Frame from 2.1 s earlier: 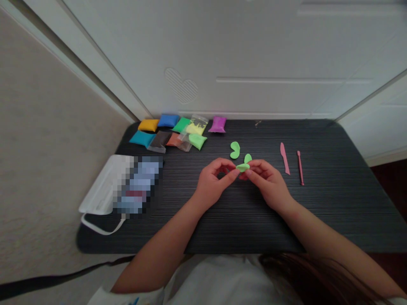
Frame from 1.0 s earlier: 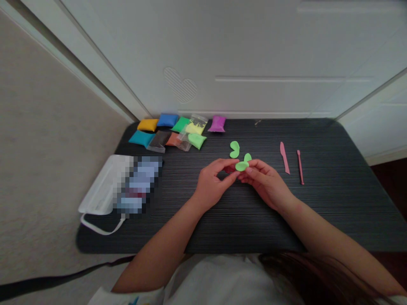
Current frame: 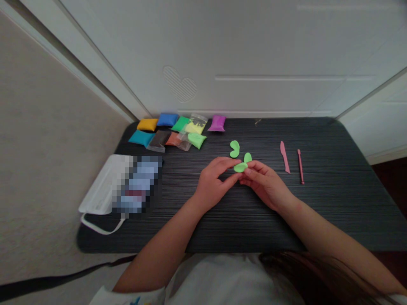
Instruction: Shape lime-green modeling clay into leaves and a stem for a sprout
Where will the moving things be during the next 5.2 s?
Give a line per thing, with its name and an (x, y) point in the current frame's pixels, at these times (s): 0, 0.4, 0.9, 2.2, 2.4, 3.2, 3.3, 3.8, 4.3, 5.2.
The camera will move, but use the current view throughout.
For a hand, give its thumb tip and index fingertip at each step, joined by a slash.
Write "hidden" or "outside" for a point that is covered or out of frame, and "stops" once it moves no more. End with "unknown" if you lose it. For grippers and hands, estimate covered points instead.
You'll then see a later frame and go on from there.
flattened lime-green clay piece: (240, 168) (240, 169) (242, 173) (246, 171) (246, 172) (249, 174) (250, 175) (246, 177) (245, 177) (248, 176)
left hand: (240, 175)/(242, 162) (240, 176)/(242, 164) (239, 178)/(246, 168) (243, 177)/(245, 170) (242, 178)/(246, 171) (246, 182)/(248, 173) (245, 182)/(249, 174) (243, 181)/(248, 174) (242, 181)/(247, 175) (241, 179)/(244, 176)
right hand: (246, 171)/(245, 169) (246, 172)/(244, 170) (242, 175)/(240, 172) (248, 175)/(246, 167) (249, 177)/(246, 171) (251, 180)/(251, 174) stops

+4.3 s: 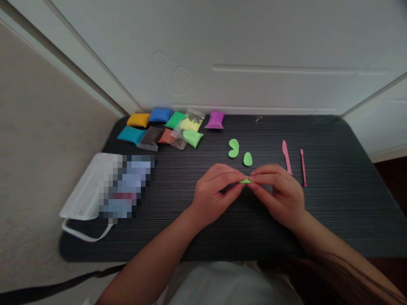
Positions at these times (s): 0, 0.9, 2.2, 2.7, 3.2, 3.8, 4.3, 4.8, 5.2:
left hand: (242, 186)/(248, 180) (241, 184)/(245, 181) (241, 184)/(245, 180) (248, 192)/(252, 170) (248, 195)/(255, 179) (249, 195)/(256, 179) (245, 190)/(251, 174) (246, 191)/(249, 175) (244, 189)/(248, 172)
right hand: (252, 187)/(249, 181) (251, 186)/(247, 179) (251, 183)/(248, 178) (249, 180)/(248, 173) (247, 184)/(244, 188) (246, 186)/(245, 194) (252, 180)/(243, 187) (249, 184)/(242, 187) (255, 173)/(249, 177)

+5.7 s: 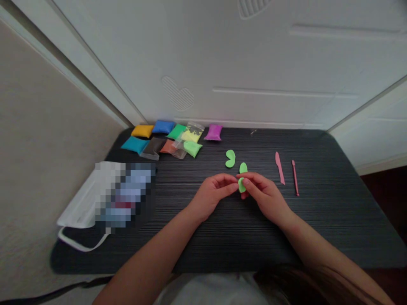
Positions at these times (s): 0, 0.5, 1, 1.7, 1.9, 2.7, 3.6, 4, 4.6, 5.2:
flattened lime-green clay piece: (242, 185) (237, 180) (236, 181) (237, 185) (235, 186) (234, 181) (232, 183) (234, 182) (236, 185) (237, 181)
left hand: (239, 186)/(239, 183) (232, 179)/(233, 181) (231, 179)/(235, 179) (234, 184)/(236, 182) (233, 185)/(237, 182) (229, 176)/(232, 178) (230, 178)/(233, 179) (231, 179)/(234, 179) (235, 182)/(238, 182) (235, 182)/(237, 180)

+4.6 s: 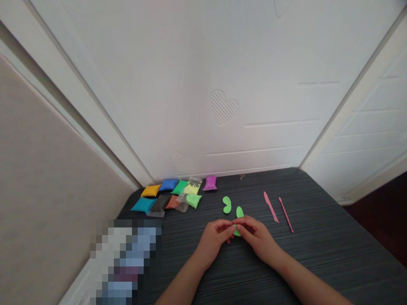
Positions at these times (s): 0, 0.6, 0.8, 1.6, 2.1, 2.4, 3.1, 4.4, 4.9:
right hand: (238, 227)/(233, 224) (238, 229)/(236, 227) (238, 229)/(236, 227) (238, 231)/(235, 228) (237, 229)/(236, 225) (237, 228)/(237, 227) (237, 231)/(232, 224) (236, 240)/(230, 227) (236, 241)/(230, 229)

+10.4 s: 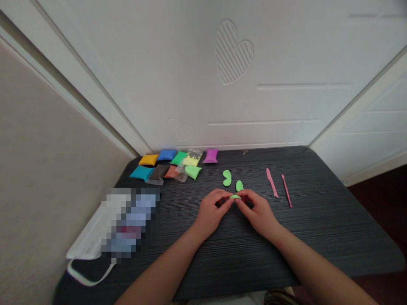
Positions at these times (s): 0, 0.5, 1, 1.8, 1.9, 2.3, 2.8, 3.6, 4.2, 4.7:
flattened lime-green clay piece: (235, 197) (235, 197) (236, 197) (235, 196) (236, 197) (235, 196) (234, 195) (230, 193) stops
left hand: (233, 201)/(235, 198) (232, 200)/(234, 197) (232, 200)/(233, 197) (232, 201)/(231, 197) (233, 202)/(232, 196) (232, 200)/(231, 192) (234, 200)/(233, 196) (234, 200)/(230, 195) (228, 195)/(226, 187) (230, 198)/(227, 188)
right hand: (238, 201)/(235, 198) (239, 201)/(235, 198) (238, 201)/(237, 197) (238, 201)/(237, 198) (238, 200)/(238, 197) (237, 202)/(235, 195) (237, 201)/(236, 194) (235, 196)/(233, 196) (230, 197)/(227, 190) (233, 195)/(232, 192)

